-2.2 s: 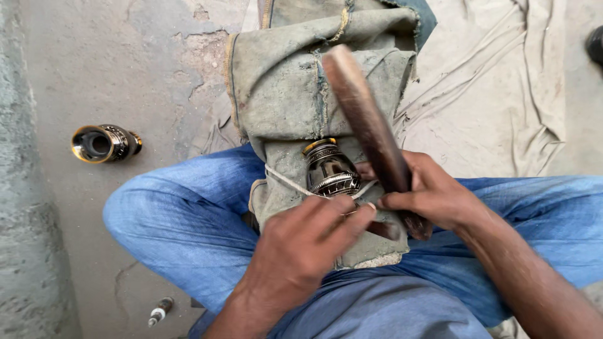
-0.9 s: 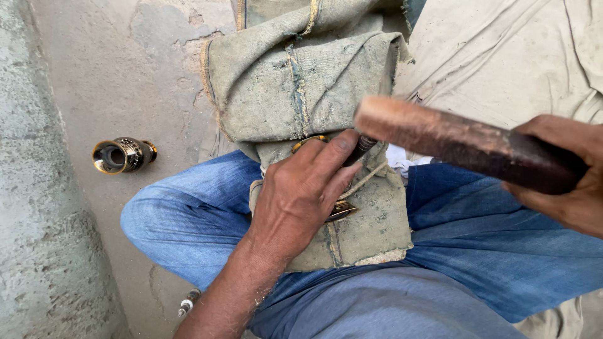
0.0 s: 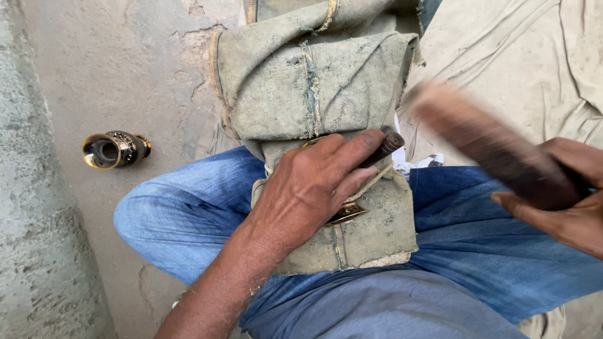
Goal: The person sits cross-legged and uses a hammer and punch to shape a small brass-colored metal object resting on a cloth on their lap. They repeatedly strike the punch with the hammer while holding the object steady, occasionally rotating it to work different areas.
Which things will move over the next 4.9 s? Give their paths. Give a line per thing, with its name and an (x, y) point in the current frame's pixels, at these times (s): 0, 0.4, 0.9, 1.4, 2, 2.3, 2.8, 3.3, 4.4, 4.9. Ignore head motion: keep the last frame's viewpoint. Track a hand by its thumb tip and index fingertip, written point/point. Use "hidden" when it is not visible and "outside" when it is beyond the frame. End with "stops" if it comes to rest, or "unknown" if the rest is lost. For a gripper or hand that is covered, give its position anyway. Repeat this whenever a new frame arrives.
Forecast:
dark wooden mallet stick: (499, 149) (498, 161) (550, 134) (494, 173) (505, 178) (566, 156) (510, 160) (502, 169) (510, 173) (518, 136)
dark metal punch: (382, 151) (381, 154) (381, 155) (377, 160) (380, 159) (380, 158) (412, 209) (436, 248) (315, 196) (307, 165)
left hand: (375, 175)/(379, 134) (373, 176)/(380, 137) (373, 180)/(385, 139) (368, 182)/(385, 141) (368, 180)/(385, 143) (368, 181)/(385, 143) (352, 209)/(338, 174) (422, 253)/(428, 245) (334, 215)/(322, 192) (326, 183)/(311, 149)
right hand: (505, 198)/(519, 181) (506, 201)/(526, 187) (501, 204)/(519, 190) (497, 206)/(515, 190) (498, 212)/(513, 203) (512, 197)/(519, 199) (479, 185)/(479, 172) (507, 155)/(482, 150) (517, 160)/(490, 156) (471, 192)/(480, 154)

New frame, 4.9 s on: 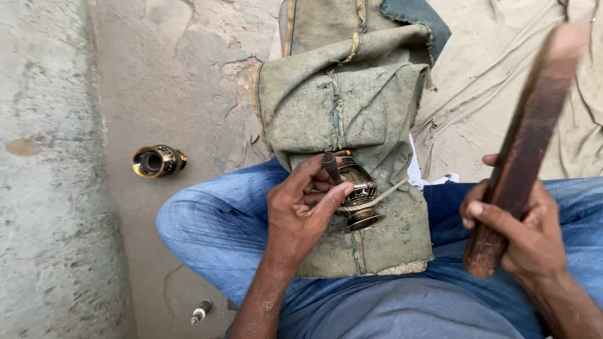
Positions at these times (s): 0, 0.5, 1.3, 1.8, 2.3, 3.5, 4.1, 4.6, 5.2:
dark wooden mallet stick: (523, 151) (449, 158) (474, 138) (460, 150) (489, 130) (476, 157) (476, 164) (459, 156) (490, 117)
dark metal punch: (333, 170) (334, 173) (336, 177) (339, 178) (342, 177) (346, 178) (343, 183) (344, 181) (353, 167)
left hand: (349, 187)/(336, 157) (345, 191)/(327, 167) (347, 192)/(332, 168) (349, 194)/(334, 162) (349, 196)/(337, 162) (348, 196)/(343, 162) (349, 197)/(348, 165) (354, 195)/(349, 164) (362, 183)/(350, 154)
right hand: (482, 201)/(490, 168) (520, 163)/(499, 129) (530, 145)/(503, 130) (527, 143)/(519, 112) (544, 158)/(528, 130) (550, 162)/(530, 132) (548, 165)/(533, 139) (519, 183)/(503, 148) (538, 134)/(543, 112)

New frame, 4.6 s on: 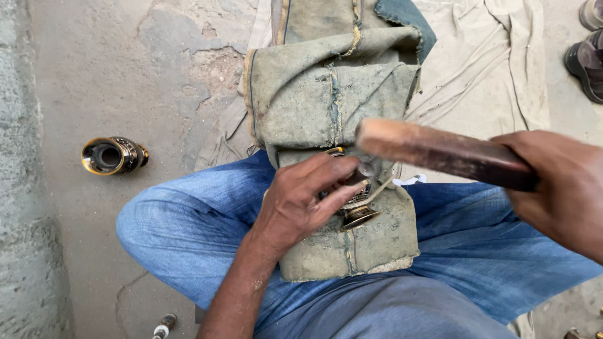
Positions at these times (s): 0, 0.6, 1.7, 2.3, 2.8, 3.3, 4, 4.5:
dark wooden mallet stick: (450, 154) (481, 119) (501, 120) (479, 145) (549, 131) (476, 165) (462, 164) (509, 137)
dark metal punch: (352, 177) (361, 162) (372, 164) (375, 166) (379, 166) (381, 169) (383, 170) (406, 146)
left hand: (361, 191)/(359, 159) (369, 179)/(359, 148) (373, 183)/(368, 149) (372, 186)/(373, 152) (373, 186)/(378, 153) (373, 189)/(381, 155) (374, 188)/(383, 156) (402, 169)/(406, 134)
right hand: (506, 181)/(493, 148) (523, 135)/(529, 115) (514, 160)/(507, 145) (503, 163)/(507, 143) (518, 167)/(517, 147) (517, 179)/(516, 149) (495, 181)/(501, 161) (460, 205)/(469, 185)

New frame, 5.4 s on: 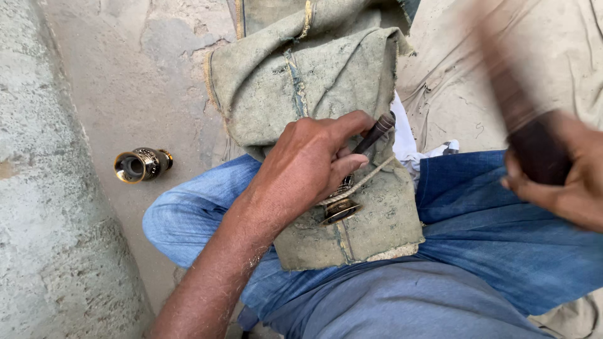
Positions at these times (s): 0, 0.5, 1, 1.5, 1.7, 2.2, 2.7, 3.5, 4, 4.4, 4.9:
dark wooden mallet stick: (516, 104) (559, 91) (479, 133) (474, 112) (472, 104) (511, 64) (427, 87) (472, 95) (409, 99) (414, 94) (420, 93)
dark metal punch: (371, 137) (357, 146) (342, 148) (334, 159) (324, 153) (312, 166) (300, 168) (357, 241) (278, 251) (328, 246) (322, 179)
small engraved brass vase: (333, 185) (333, 185) (333, 185) (333, 185) (333, 185) (333, 185) (333, 185) (322, 173) (306, 180) (335, 174) (343, 177)
left hand: (368, 164)/(370, 129) (355, 171)/(361, 132) (343, 175)/(340, 132) (334, 182)/(333, 144) (329, 180)/(322, 141) (316, 190)/(309, 149) (314, 187)/(298, 156) (346, 224)/(349, 213) (296, 226)/(286, 226) (337, 230)/(329, 230) (321, 195)/(317, 171)
right hand: (495, 184)/(506, 157) (503, 172)/(516, 146) (523, 163)/(527, 139) (517, 147)/(536, 133) (521, 140)/(539, 132) (519, 142)/(540, 143) (472, 139)/(456, 81) (398, 192)/(416, 157) (377, 198)/(391, 174) (380, 193)/(393, 168) (381, 196)/(399, 171)

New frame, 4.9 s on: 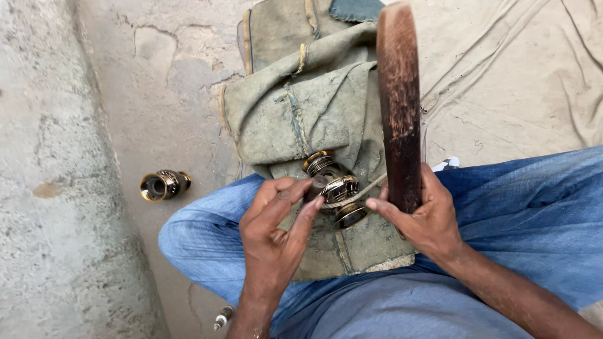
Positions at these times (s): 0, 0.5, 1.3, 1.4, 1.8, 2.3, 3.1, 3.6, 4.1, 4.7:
dark wooden mallet stick: (401, 115) (350, 164) (481, 172) (500, 176) (477, 172) (464, 186) (498, 179) (469, 197) (508, 193) (485, 199)
dark metal punch: (314, 189) (319, 166) (381, 160) (388, 164) (378, 159) (380, 160) (380, 165) stops
left hand: (313, 203)/(309, 182) (334, 183)/(327, 163) (374, 183)/(380, 152) (374, 184)/(380, 152) (370, 183)/(374, 149) (370, 183)/(376, 149) (369, 183)/(381, 151) (368, 186)/(381, 156) (367, 188)/(381, 159) (366, 187)/(385, 155)
right hand: (373, 206)/(388, 183) (369, 234)/(382, 192) (477, 240)/(488, 201) (478, 242)/(489, 202) (483, 233)/(493, 196) (484, 230)/(490, 197) (477, 244)/(489, 217) (470, 251)/(488, 231) (472, 255)/(485, 227) (472, 261)/(484, 230)

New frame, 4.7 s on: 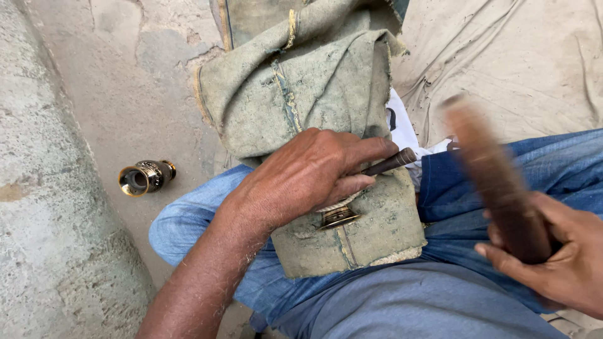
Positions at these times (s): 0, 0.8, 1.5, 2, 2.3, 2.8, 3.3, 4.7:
dark wooden mallet stick: (499, 186) (490, 195) (490, 82) (452, 106) stops
dark metal punch: (388, 164) (387, 168) (318, 255) (320, 226) (310, 214) (309, 210) (296, 210) hidden
white rag: (402, 127) (402, 127) (402, 127) (409, 129) (404, 124) (400, 140) (407, 138) (407, 138)
left hand: (374, 188)/(396, 149) (374, 190)/(396, 151) (334, 263)/(323, 244) (337, 238)/(324, 216) (331, 226)/(317, 205) (331, 220)/(314, 201) (318, 221)/(303, 202) (280, 96)/(283, 86)
right hand: (484, 253)/(498, 220) (483, 251)/(503, 229) (484, 115)/(515, 94) (404, 167)/(400, 150) (390, 161)/(384, 149) (371, 128)/(373, 106) (359, 132)/(350, 127) (384, 97)/(376, 79)

